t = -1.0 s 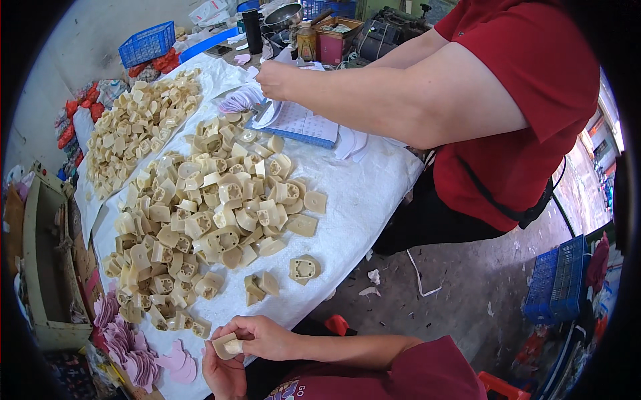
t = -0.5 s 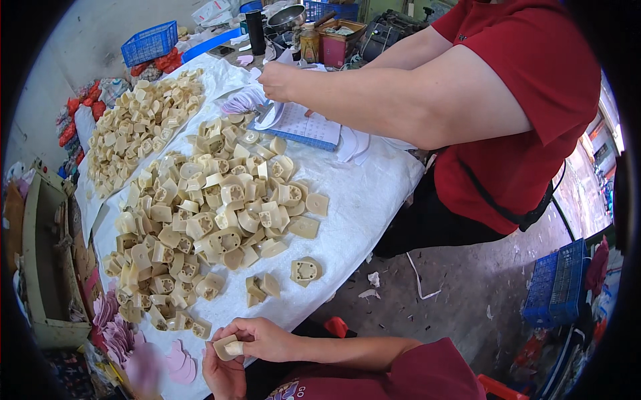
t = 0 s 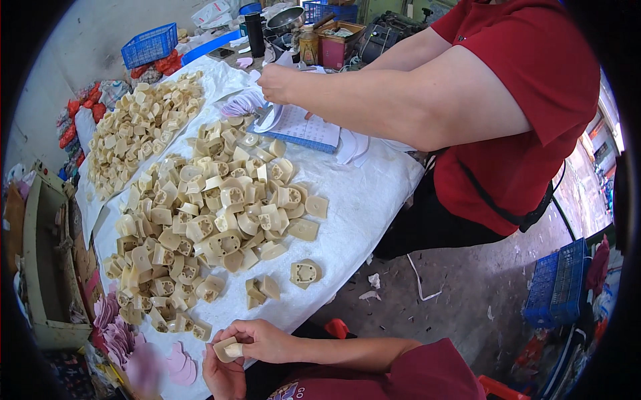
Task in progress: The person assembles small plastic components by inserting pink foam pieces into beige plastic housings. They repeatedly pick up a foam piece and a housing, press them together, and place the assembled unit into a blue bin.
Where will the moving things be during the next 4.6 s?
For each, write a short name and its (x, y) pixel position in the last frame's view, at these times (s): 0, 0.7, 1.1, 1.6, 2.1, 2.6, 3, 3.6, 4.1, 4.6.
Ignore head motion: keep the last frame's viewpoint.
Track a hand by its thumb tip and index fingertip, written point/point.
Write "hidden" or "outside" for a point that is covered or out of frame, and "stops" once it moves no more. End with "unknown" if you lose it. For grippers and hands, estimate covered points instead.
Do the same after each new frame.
beige plastic housing: (225, 349) (226, 350) (226, 350) (226, 350) (226, 350) (226, 349) (227, 350) (227, 351) (228, 352) (292, 162)
right hand: (229, 351)/(221, 341) (231, 351)/(219, 340) (233, 351)/(219, 341) (232, 352)/(220, 341) (233, 351)/(220, 341) (232, 351)/(218, 340) (235, 352)/(220, 342) (235, 352)/(220, 344) (231, 354)/(220, 344) (298, 168)/(297, 153)

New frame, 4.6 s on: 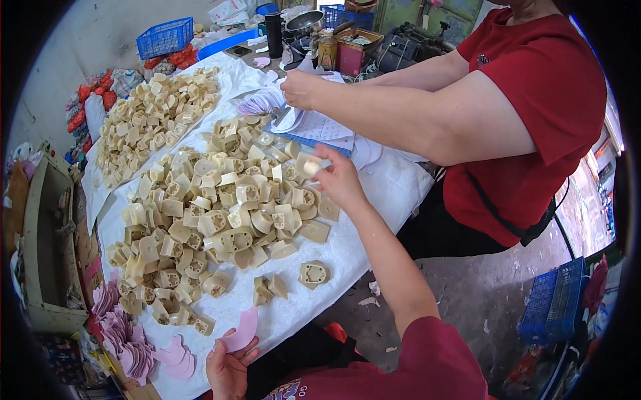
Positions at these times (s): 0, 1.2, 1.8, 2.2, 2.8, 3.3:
beige plastic housing: (307, 164) (238, 340) (218, 355) (219, 352) (216, 353) (201, 360)
pink foam piece: (241, 332) (236, 323) (215, 333) (205, 350) hidden hidden
left hand: (214, 340)/(232, 332) (215, 340)/(229, 330) (192, 349)/(203, 337) (191, 350)/(202, 336) (195, 348)/(205, 332) (194, 348)/(202, 330)
right hand: (313, 171)/(313, 156) (243, 338)/(229, 323) (223, 358)/(213, 347) (224, 355)/(210, 338) (219, 356)/(207, 343) (207, 363)/(200, 350)

